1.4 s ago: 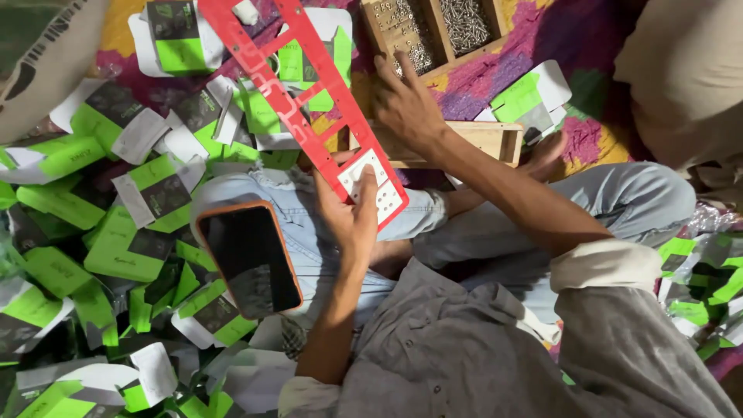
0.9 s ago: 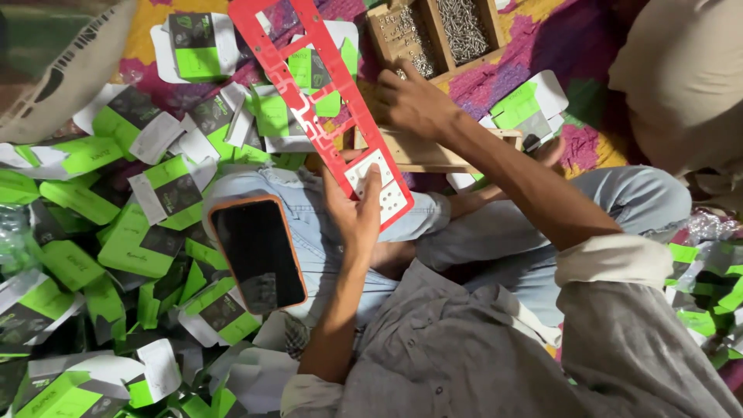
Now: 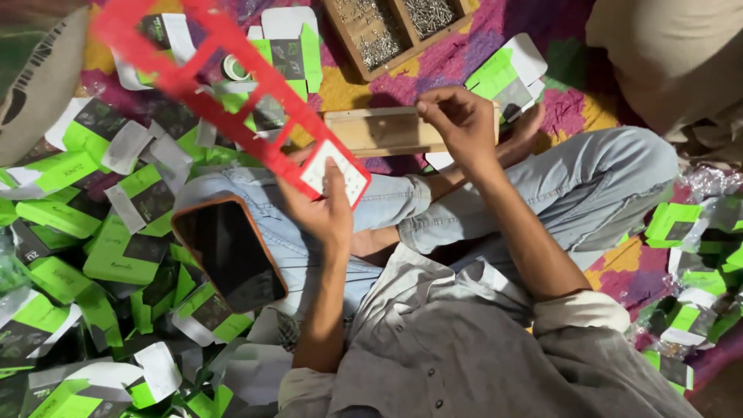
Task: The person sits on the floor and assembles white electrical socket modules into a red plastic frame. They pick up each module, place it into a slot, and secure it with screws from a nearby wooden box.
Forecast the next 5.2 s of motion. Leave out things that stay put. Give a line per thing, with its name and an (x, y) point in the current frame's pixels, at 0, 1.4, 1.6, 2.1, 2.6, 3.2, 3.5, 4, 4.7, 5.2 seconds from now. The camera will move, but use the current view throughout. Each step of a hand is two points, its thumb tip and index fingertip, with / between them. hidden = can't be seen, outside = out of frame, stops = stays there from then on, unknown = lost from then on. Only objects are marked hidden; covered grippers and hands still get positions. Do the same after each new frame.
red plastic socket frame: (238, 93) (333, 92) (342, 89) (368, 87) (366, 83) (349, 68) (313, 88) (308, 96) (314, 98) (315, 94)
left hand: (332, 164)/(307, 153) (379, 170)/(362, 156) (384, 170)/(367, 156) (395, 173)/(380, 160) (394, 172)/(380, 158) (387, 163)/(370, 150) (366, 163)/(348, 150) (362, 159)/(343, 150) (367, 163)/(350, 153) (368, 163)/(350, 151)
right hand: (420, 109)/(419, 101) (397, 160)/(394, 153) (402, 161)/(399, 154) (398, 166)/(394, 145) (400, 163)/(394, 145) (387, 160)/(394, 150) (401, 174)/(404, 159) unknown

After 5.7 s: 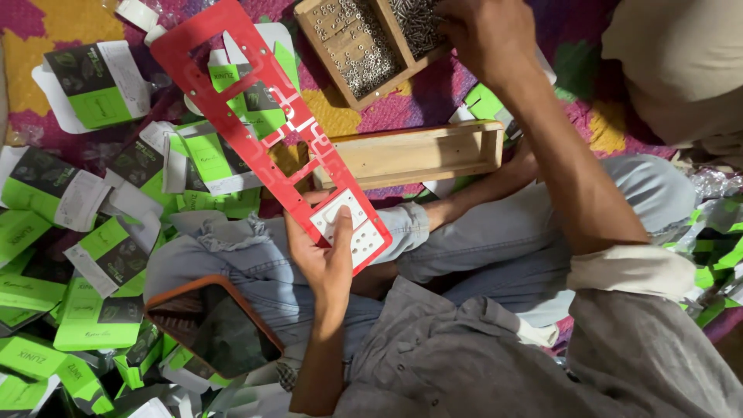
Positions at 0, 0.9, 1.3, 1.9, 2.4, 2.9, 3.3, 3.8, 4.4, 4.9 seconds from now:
red plastic socket frame: (276, 137) (274, 141) (276, 140) (303, 133) (330, 131) (320, 129) (333, 135) (424, 298) (259, 341) (317, 216)
left hand: (345, 210)/(324, 199) (341, 207)/(321, 195) (340, 205)/(319, 193) (363, 209)/(343, 197) (374, 217)/(354, 199) (371, 213)/(348, 194) (420, 259)/(349, 215) (470, 326)/(505, 288) (334, 410)/(294, 264) (262, 218)/(315, 168)
right hand: (449, 23)/(441, 14) (440, 23)/(440, 12) outside/(441, 5) (390, 198)/(394, 188) (385, 201)/(394, 188) (380, 195)/(385, 178) (425, 188)/(412, 170) (522, 266)/(495, 258) (467, 134)/(462, 121) (362, 54)/(348, 40)

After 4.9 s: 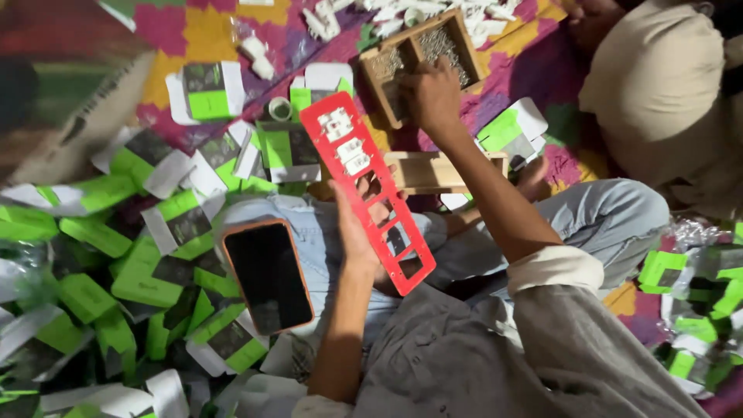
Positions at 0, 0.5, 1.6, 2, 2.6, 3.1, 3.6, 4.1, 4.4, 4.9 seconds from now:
red plastic socket frame: (369, 192) (375, 191) (409, 201) (409, 200) (409, 200) (405, 199) stops
left hand: (329, 183)/(372, 157) (337, 183)/(385, 166) (376, 187)/(421, 179) (377, 188)/(421, 184) (377, 189)/(422, 183) (372, 188)/(420, 179) (366, 185)/(409, 170) stops
right hand: (408, 93)/(399, 82) (408, 97)/(414, 94) (429, 180)/(430, 166) (429, 180)/(432, 168) (431, 180)/(432, 168) (429, 195)/(434, 172) (422, 207)/(426, 181) (423, 208)/(425, 173) (423, 207)/(425, 174) (423, 207)/(427, 180)

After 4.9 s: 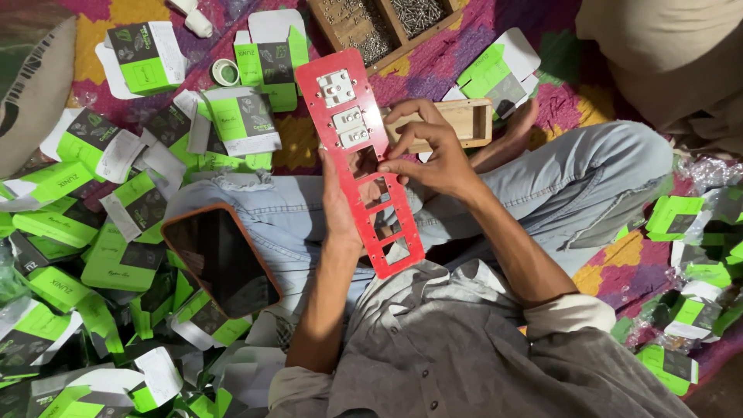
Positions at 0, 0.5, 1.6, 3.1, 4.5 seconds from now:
left hand: (318, 153)/(369, 131) (340, 157)/(374, 137) (330, 158)/(380, 141) stops
right hand: (381, 172)/(382, 141) (391, 140)/(392, 125) (387, 146)/(387, 130) stops

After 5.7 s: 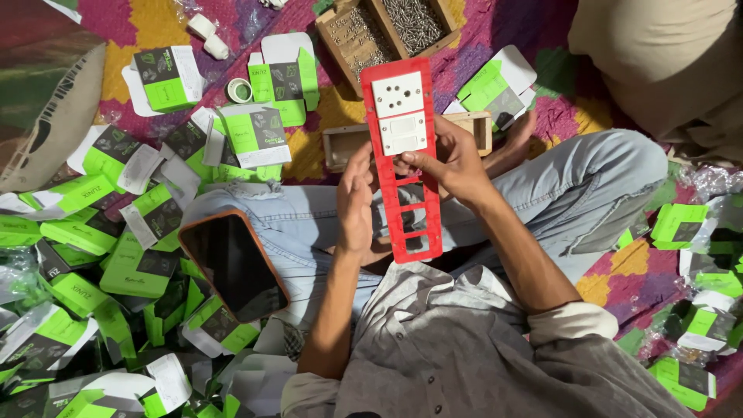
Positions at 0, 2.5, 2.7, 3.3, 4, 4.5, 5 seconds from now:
red plastic socket frame: (406, 163) (441, 182) stops
white socket module: hidden hidden (450, 28) (434, 192) (430, 192) stops
left hand: (360, 180)/(372, 142) (417, 215)/(391, 164) (418, 219)/(391, 156) (418, 223)/(393, 171) (421, 222)/(396, 171) (420, 218)/(393, 161) (418, 220)/(392, 162)

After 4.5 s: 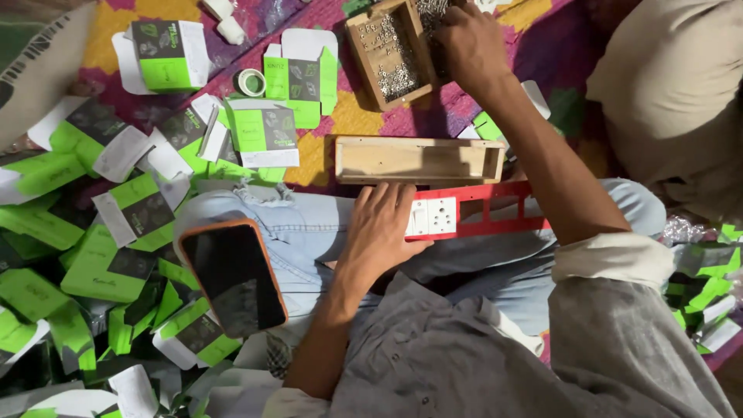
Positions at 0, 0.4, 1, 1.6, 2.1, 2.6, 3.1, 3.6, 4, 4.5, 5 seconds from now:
red plastic socket frame: (459, 214) (457, 215) (461, 216) (460, 216) (458, 217) (458, 216) (459, 216) (456, 217) (464, 200) (278, 127) (298, 120)
white socket module: (441, 216) (440, 216) (441, 218) (443, 220) (443, 219) (442, 219) (443, 220) (442, 219) (445, 205) (307, 156) (325, 155)
left hand: (429, 243)/(410, 183) (427, 244)/(409, 183) (430, 247)/(411, 181) (439, 249)/(410, 189) (436, 241)/(410, 190) (427, 241)/(410, 195) (433, 243)/(411, 194) (430, 251)/(423, 188) (450, 237)/(440, 188) (280, 182)/(320, 142) (293, 176)/(343, 145)
right hand: (442, 45)/(440, 41) (444, 37)/(444, 33) (482, 112)/(494, 113) (459, 211)/(457, 203) (454, 212)/(450, 206) (452, 212)/(449, 206) (453, 211)/(451, 205) (448, 198)/(452, 183) (583, 152)/(592, 151) (407, 99)/(405, 89) (393, 74)/(382, 67)

